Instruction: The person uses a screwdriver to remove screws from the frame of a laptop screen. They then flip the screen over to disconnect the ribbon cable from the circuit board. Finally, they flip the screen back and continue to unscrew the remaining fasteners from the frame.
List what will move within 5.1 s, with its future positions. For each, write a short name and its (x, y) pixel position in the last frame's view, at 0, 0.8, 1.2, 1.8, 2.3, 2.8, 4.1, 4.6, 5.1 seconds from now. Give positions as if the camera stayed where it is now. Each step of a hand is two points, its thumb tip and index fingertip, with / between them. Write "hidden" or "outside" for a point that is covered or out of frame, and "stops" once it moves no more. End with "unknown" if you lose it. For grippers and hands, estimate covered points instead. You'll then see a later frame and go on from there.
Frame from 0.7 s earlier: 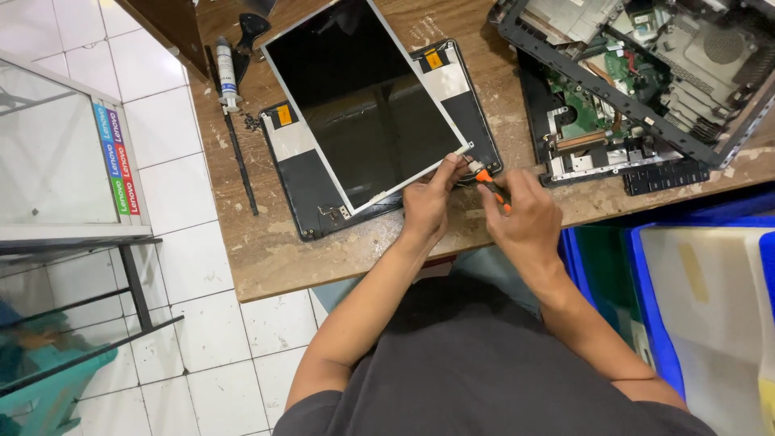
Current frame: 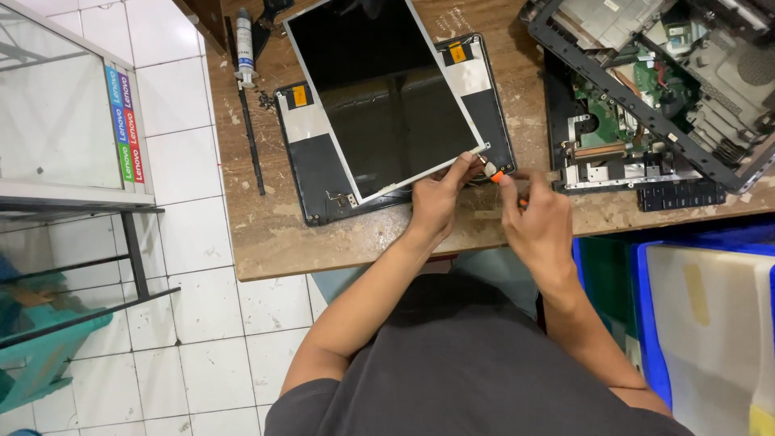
orange and black screwdriver: (498, 177) (502, 181) (503, 182) (505, 182) (502, 183) (504, 181) (504, 181) (512, 184) (516, 169)
left hand: (471, 152)/(472, 155) (472, 149)/(472, 150) (475, 151)/(475, 150) (474, 152)/(474, 153) (474, 152)/(473, 153) (474, 153)/(474, 153) (471, 156)/(473, 159) (468, 155)/(470, 182) (467, 156)/(474, 163)
right hand: (495, 183)/(512, 184) (493, 186)/(513, 183) (495, 188)/(514, 189) (499, 185)/(513, 180) (494, 187)/(510, 183) (498, 181)/(510, 181) (500, 182)/(510, 185) (503, 187)/(518, 183) (503, 167)/(513, 160)

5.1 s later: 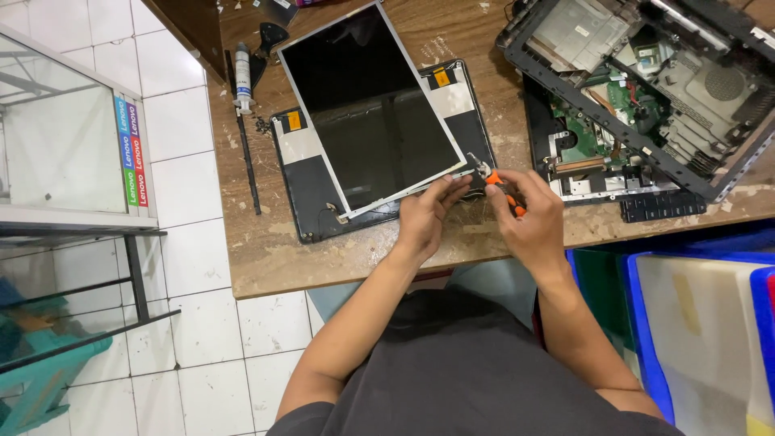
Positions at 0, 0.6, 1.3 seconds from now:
orange and black screwdriver: (498, 185) (479, 156) (481, 149)
left hand: (452, 174)/(459, 180) (440, 173)/(457, 177) (449, 192)/(453, 180)
right hand: (485, 184)/(494, 177) (469, 171)/(469, 170) (473, 158)/(469, 162)

